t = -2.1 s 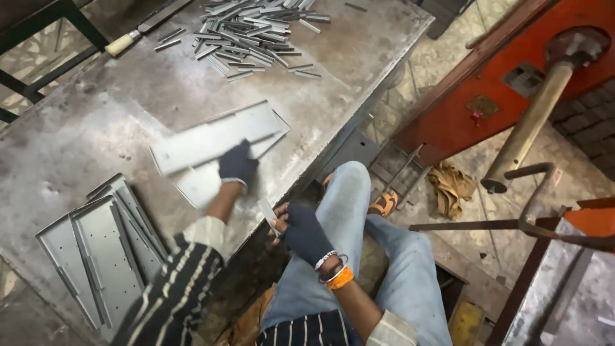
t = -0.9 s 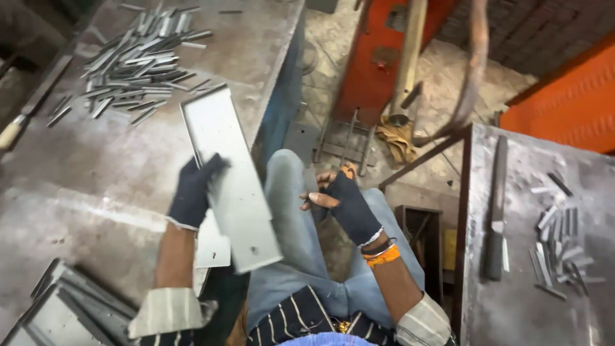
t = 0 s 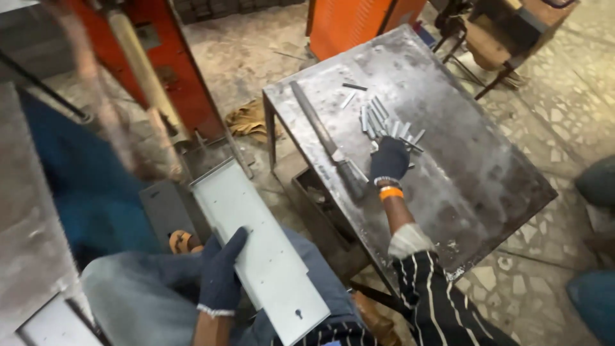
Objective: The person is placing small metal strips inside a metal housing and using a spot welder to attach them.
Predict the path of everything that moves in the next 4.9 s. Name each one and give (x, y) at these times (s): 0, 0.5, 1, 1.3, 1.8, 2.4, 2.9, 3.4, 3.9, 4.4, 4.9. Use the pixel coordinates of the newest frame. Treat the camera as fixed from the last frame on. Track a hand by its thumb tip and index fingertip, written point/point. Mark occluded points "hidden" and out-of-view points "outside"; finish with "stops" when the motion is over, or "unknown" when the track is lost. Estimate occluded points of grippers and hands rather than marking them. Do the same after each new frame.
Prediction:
grey sheet-metal housing: (260, 250) (260, 246) (265, 258) (247, 269) (228, 283) (215, 278) (190, 294) (155, 313) (132, 309) (133, 266) (134, 264)
small flat metal gauge plate: hidden hidden hidden hidden hidden (205, 268) (173, 285) (181, 297) (143, 260) hidden hidden
small metal strip: hidden hidden hidden hidden hidden hidden hidden (168, 290) (140, 267) (136, 217) (139, 218)
left hand: (242, 233)/(241, 221) (245, 235)/(244, 230) (252, 246)/(252, 239) (231, 259)/(234, 249) (208, 269)/(206, 254) (193, 276)/(201, 264) (178, 295)/(188, 283) (155, 307)/(161, 295) (129, 308)/(123, 291) (118, 256)/(118, 239) (117, 254)/(118, 237)
right hand: (375, 145)/(380, 146) (368, 131)/(369, 114) (360, 141)/(361, 130) (358, 150)/(360, 139) (362, 163)/(377, 157) (211, 266)/(233, 261) (175, 286)/(180, 276) (181, 292)/(183, 271) (157, 293)/(147, 268) (149, 240)/(159, 234) (148, 239)/(161, 236)

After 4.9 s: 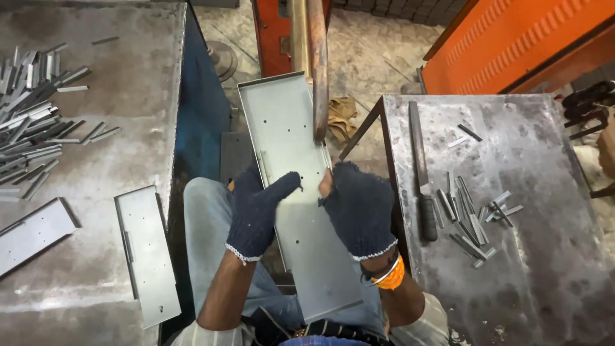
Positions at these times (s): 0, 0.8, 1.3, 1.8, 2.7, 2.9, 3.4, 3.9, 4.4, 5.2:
grey sheet-metal housing: (299, 192) (289, 150) (287, 155) (290, 174) outside outside outside stops
grey sheet-metal housing: (147, 256) (147, 256) (147, 256) (147, 256) (147, 256) (147, 256) (147, 256) (147, 247) (90, 266) (265, 245)
small flat metal gauge plate: hidden hidden hidden hidden outside outside outside (150, 295) (168, 245) (301, 229)
small metal strip: (325, 158) (322, 144) (322, 153) (323, 157) (83, 340) hidden hidden hidden hidden hidden
left hand: (294, 178)/(291, 164) (281, 135)/(282, 118) (277, 148)/(275, 119) (280, 162)/(277, 131) outside outside outside (157, 254)/(111, 257) (136, 256)/(54, 277) (250, 220)/(258, 212)
right hand: (325, 177)/(334, 180) (321, 174)/(326, 170) (319, 183)/(327, 181) (326, 192)/(327, 184) outside outside outside (156, 302)/(153, 293) (175, 257)/(174, 246) (297, 237)/(303, 230)

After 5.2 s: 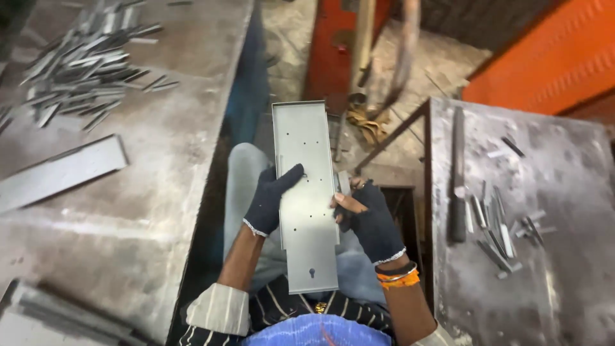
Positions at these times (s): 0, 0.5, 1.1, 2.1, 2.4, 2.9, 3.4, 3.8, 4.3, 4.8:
grey sheet-metal housing: (307, 197) (364, 203) (357, 206) (361, 192) (352, 192) (345, 194) (347, 197) (336, 189) (338, 188) (347, 179)
small flat metal gauge plate: (344, 187) (472, 195) (476, 206) (389, 191) (374, 183) (372, 168) (361, 181) (354, 182) hidden hidden
small metal strip: hidden hidden hidden (379, 180) (369, 186) (365, 180) (367, 175) (368, 171) (369, 167) (381, 155)
left hand: (298, 170)/(305, 167) (367, 183)/(367, 177) (358, 185)/(359, 181) (361, 186)/(363, 185) (352, 188)/(355, 186) (346, 182)/(349, 180) (343, 183)/(345, 181) (342, 180)/(342, 181) (337, 179)/(336, 174) (346, 179)/(342, 165)
right hand: (340, 194)/(345, 190) (465, 198)/(477, 209) (475, 209)/(485, 209) (383, 197)/(394, 186) (381, 185)/(385, 183) (384, 169)/(385, 166) (364, 188)/(370, 183) (354, 191)/(360, 187) (366, 180)/(375, 168) (378, 171)/(385, 153)

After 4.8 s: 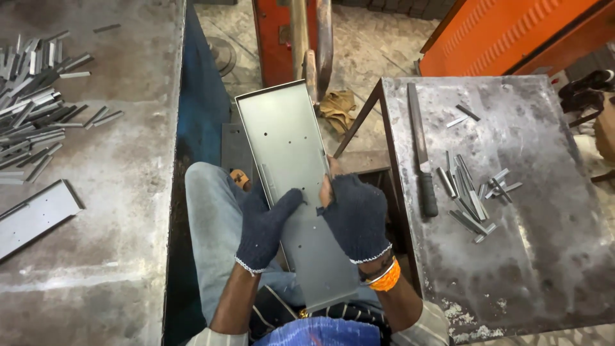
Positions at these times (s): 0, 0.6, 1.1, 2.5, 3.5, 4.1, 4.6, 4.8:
grey sheet-metal housing: (298, 194) (309, 159) (309, 158) (300, 124) (296, 173) (263, 201) (187, 248) (111, 287)
small metal strip: (325, 164) (333, 126) (334, 131) (332, 129) (331, 157) (309, 172) (249, 188) hidden
left hand: (296, 195)/(292, 180) (299, 150)/(301, 141) (300, 153)/(303, 147) (292, 130)/(286, 98) (288, 170)/(285, 142) (265, 188)/(259, 157) (221, 229)/(202, 205) (162, 252)/(139, 237)
right hand: (325, 182)/(329, 161) (325, 141)/(337, 142) (324, 145)/(336, 150) (329, 149)/(337, 147) (331, 190)/(335, 178) (303, 196)/(320, 202) (245, 186)/(263, 191) (209, 257)/(225, 247)

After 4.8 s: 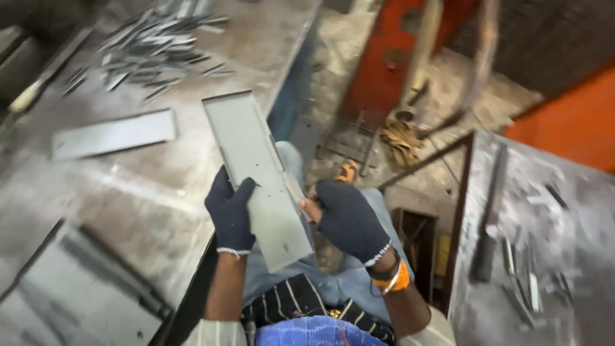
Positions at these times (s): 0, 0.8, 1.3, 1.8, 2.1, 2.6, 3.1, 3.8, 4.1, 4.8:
grey sheet-metal housing: (258, 181) (139, 271) (57, 311) (77, 299) (64, 287) (64, 287) (64, 287) (64, 287) (64, 287) hidden
grey sheet-metal housing: (114, 135) (114, 135) (114, 135) (114, 135) (114, 135) (114, 135) (207, 151) (216, 185) (211, 155) (362, 181)
small flat metal gauge plate: (295, 190) (214, 223) (179, 237) (177, 227) (198, 205) (238, 177) (238, 173) (263, 173) hidden hidden
left hand: (250, 182)/(237, 162) (153, 265)/(143, 259) (74, 308)/(52, 308) (105, 291)/(79, 298) (156, 214)/(128, 207) (194, 152)/(165, 138) (232, 165)/(205, 127) (237, 186)/(191, 168) (222, 159)/(209, 136) (361, 170)/(364, 173)
right hand: (301, 202)/(313, 201) (189, 245)/(197, 236) (170, 248)/(185, 251) (169, 238)/(184, 242) (188, 217)/(203, 219) (227, 186)/(234, 191) (228, 181)/(234, 186) (250, 181)/(258, 186) (313, 195)/(316, 198) (474, 234)/(471, 244)

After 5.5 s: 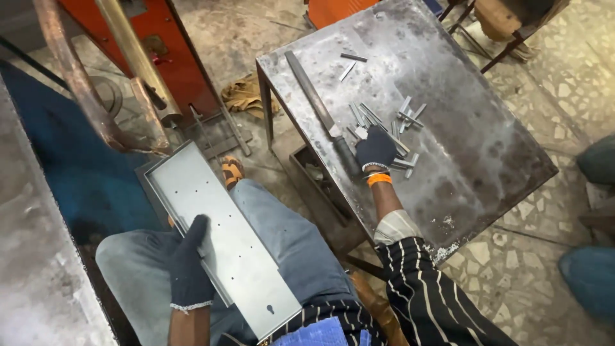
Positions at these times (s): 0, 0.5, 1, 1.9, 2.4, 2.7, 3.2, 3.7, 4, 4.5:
grey sheet-metal housing: (223, 238) (221, 233) (215, 234) (132, 296) (120, 308) (75, 344) outside (4, 298) outside (6, 284)
small metal strip: hidden hidden hidden hidden hidden (191, 234) (173, 220) (156, 181) (152, 168) (160, 169)
left hand: (199, 224)/(204, 218) (204, 221)/(202, 210) (208, 224)/(209, 216) (189, 248)/(192, 237) (183, 252)/(185, 238) (172, 260)/(177, 245) (157, 259)/(148, 240) (130, 224)/(122, 203) (124, 208)/(120, 187) (128, 211)/(123, 188)
right hand: (360, 139)/(369, 132) (363, 136)/(380, 139) (268, 206)/(270, 200) (189, 257)/(179, 241) (203, 249)/(198, 240) (203, 249)/(201, 225) (185, 242)/(181, 222) (165, 202)/(182, 204) (159, 188)/(178, 189) (166, 190)/(185, 189)

